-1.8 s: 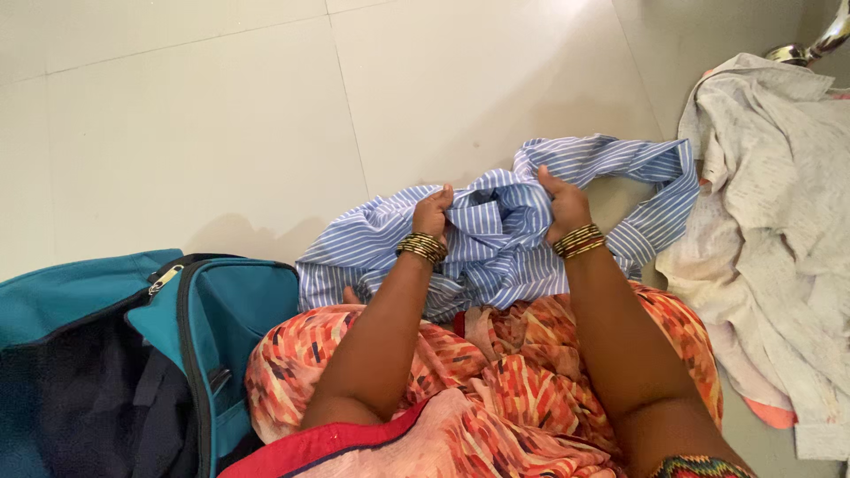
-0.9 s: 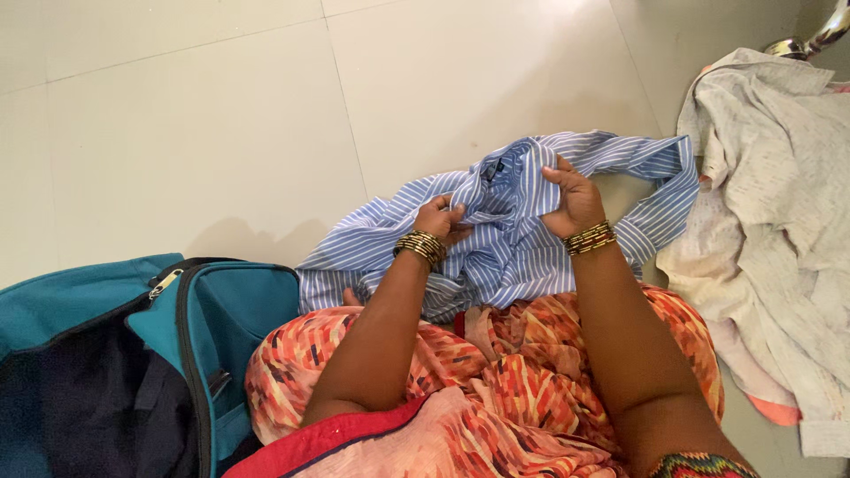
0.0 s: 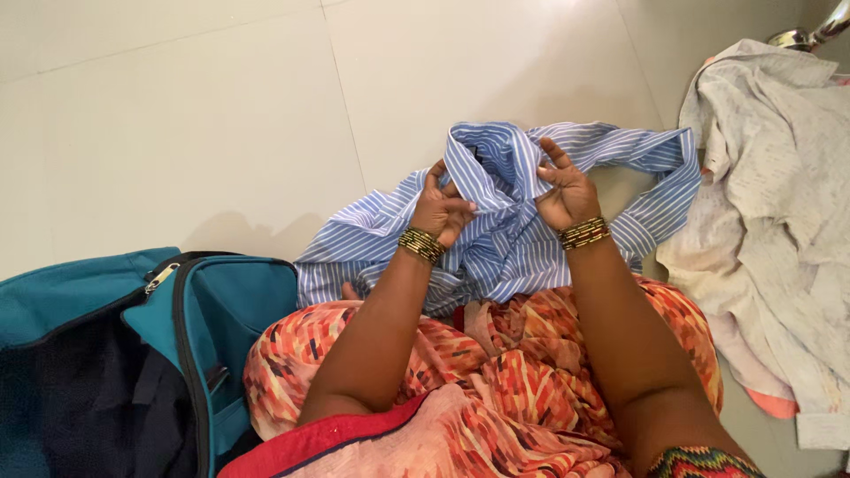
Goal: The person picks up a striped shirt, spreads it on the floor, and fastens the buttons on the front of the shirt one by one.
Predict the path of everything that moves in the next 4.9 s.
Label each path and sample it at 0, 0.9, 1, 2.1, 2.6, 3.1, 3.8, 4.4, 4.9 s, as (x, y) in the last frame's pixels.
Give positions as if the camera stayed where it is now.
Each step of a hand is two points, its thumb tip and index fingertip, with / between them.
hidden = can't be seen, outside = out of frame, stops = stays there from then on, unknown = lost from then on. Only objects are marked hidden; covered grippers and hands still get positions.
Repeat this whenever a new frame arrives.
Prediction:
blue and white striped shirt: (494, 236) (492, 237) (492, 237) (466, 202) (464, 209) (467, 209) stops
left hand: (472, 203)/(451, 160) (467, 207)/(454, 168) (467, 206)/(456, 167) (451, 218)/(435, 207) (455, 235)/(441, 221) (461, 228)/(451, 216) (470, 216)/(463, 216) (470, 212)/(461, 216) (469, 211)/(462, 209)
right hand: (542, 172)/(543, 146) (514, 173)/(536, 157) (507, 184)/(535, 159) (461, 239)/(452, 214) (480, 222)/(477, 207) (472, 221)/(476, 202) (473, 213)/(478, 199) (473, 213)/(479, 196) (478, 209)/(483, 189)

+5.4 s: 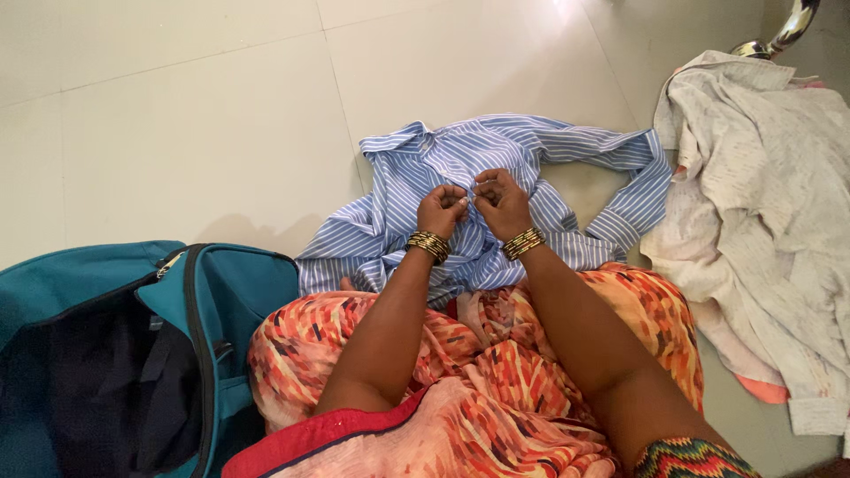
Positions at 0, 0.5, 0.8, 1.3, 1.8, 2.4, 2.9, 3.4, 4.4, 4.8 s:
left hand: (466, 199)/(464, 195) (468, 199)/(465, 194) (469, 200)/(468, 196) (467, 191)/(463, 202) (462, 191)/(454, 200) (461, 189)/(450, 184) (462, 188)/(454, 177) (507, 222)/(492, 207) (468, 192)/(467, 200) (469, 206)/(467, 196)
right hand: (475, 199)/(480, 179) (479, 193)/(485, 175) (477, 199)/(485, 176) (471, 200)/(480, 175) (465, 202)/(473, 176) (469, 200)/(479, 176) (466, 204)/(479, 176) (514, 169)/(533, 148) (491, 210)/(500, 182) (486, 201)/(496, 174)

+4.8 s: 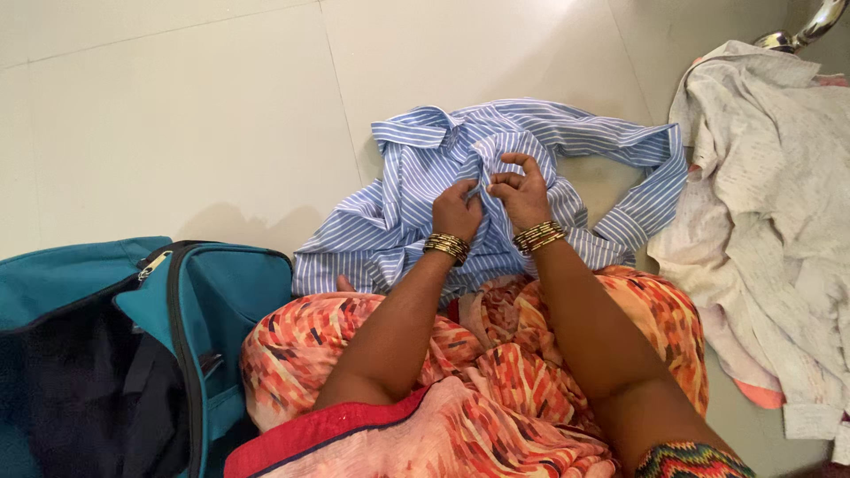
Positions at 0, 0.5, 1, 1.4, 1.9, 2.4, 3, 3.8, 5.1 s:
blue and white striped shirt: (485, 194) (487, 193) (480, 224) (456, 261) (502, 261) (512, 229) (504, 189) (494, 193) (488, 205)
left hand: (475, 194)/(473, 183) (480, 197)/(479, 190) (479, 221)/(470, 211) (445, 230)/(442, 216) (509, 201)/(507, 190) (512, 193)/(512, 185) (506, 178)/(505, 172) (493, 174)/(493, 168) (484, 194)/(485, 195)
right hand: (492, 189)/(504, 161) (490, 196)/(503, 167) (482, 219)/(496, 191) (459, 222)/(469, 193) (522, 202)/(541, 168) (528, 189)/(547, 156) (523, 165)/(540, 135) (506, 168)/(528, 136) (491, 192)/(508, 156)

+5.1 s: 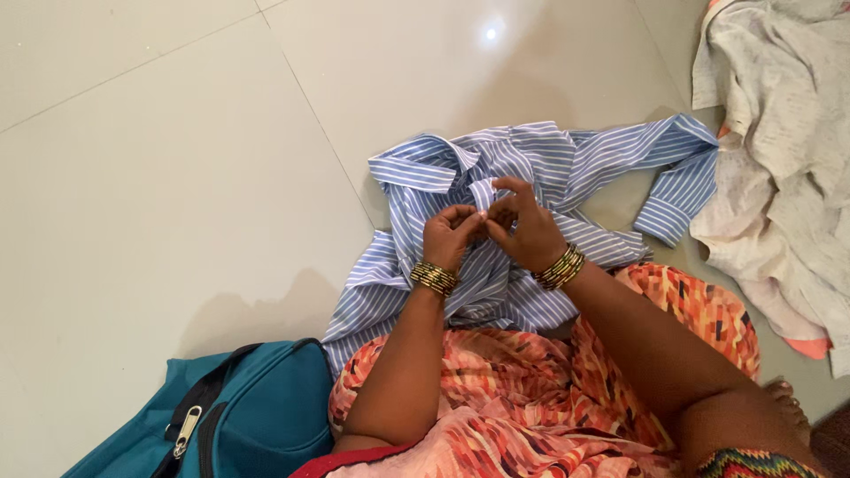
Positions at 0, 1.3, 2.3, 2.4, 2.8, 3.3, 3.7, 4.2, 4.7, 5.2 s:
blue and white striped shirt: (485, 232) (477, 235) (479, 236) (478, 237) (492, 230) (483, 230) (524, 269) (466, 179) (466, 172) (457, 149)
left hand: (477, 214)/(478, 211) (471, 211)/(461, 196) (475, 212)/(459, 198) (475, 211)/(458, 197) (495, 237)/(490, 218) (436, 223)/(402, 202) (432, 240)/(428, 217) (426, 197)/(413, 183) (395, 187)/(380, 179) (376, 179)/(364, 175)
right hand: (486, 222)/(498, 180) (481, 226)/(493, 186) (486, 223)/(498, 182) (485, 224)/(498, 183) (510, 183)/(514, 152) (523, 156)/(525, 145) (682, 169)/(668, 171) (520, 139)/(525, 113) (393, 295)/(374, 248) (346, 201)/(343, 162)

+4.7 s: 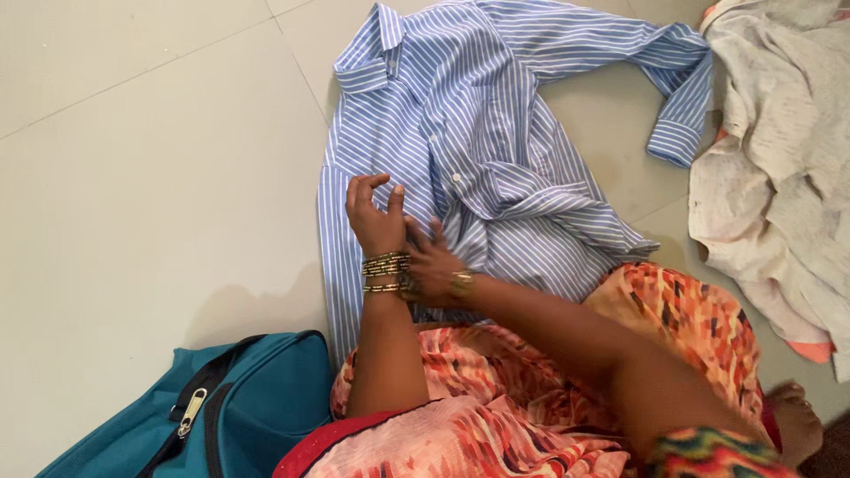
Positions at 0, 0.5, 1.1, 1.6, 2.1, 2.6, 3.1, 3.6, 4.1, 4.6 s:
blue and white striped shirt: (471, 173) (463, 149) (466, 121) (446, 135) (457, 142) stops
left hand: (400, 188)/(385, 180) (380, 181)/(369, 177) (389, 185)/(368, 180) (382, 196)/(367, 196) (459, 267)/(450, 258) (454, 204)/(441, 187) (451, 200)/(443, 199) (449, 191)/(450, 191) (454, 192)/(448, 188) (461, 190)/(458, 186)
right hand: (399, 295)/(380, 248) (353, 201)/(350, 162) (358, 129)/(353, 110) (546, 186)/(546, 169) (563, 270)/(551, 244) (482, 213)/(483, 195) (461, 208)/(462, 200) (466, 203)/(466, 202) (476, 184)/(474, 181) (471, 188)/(468, 183)

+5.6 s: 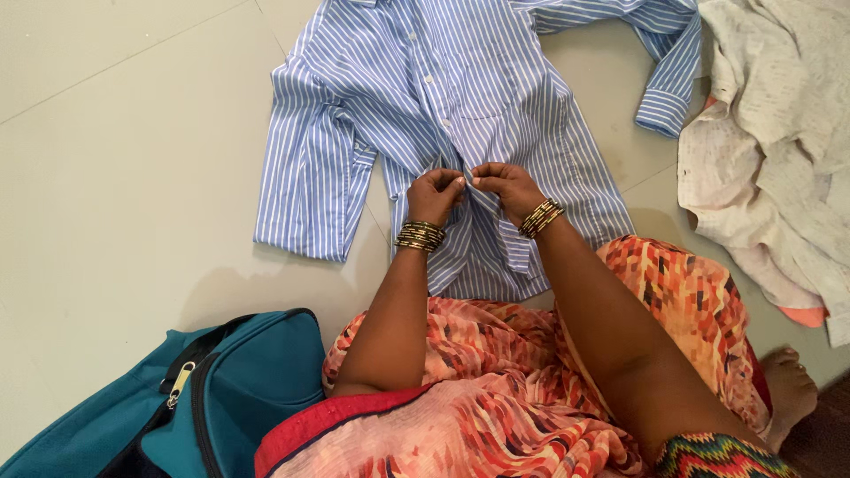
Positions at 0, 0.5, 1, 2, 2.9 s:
right hand: (476, 181)/(472, 175) (471, 183)/(472, 177) (474, 182)/(474, 178) (469, 189)/(473, 186) (464, 196)/(471, 193)

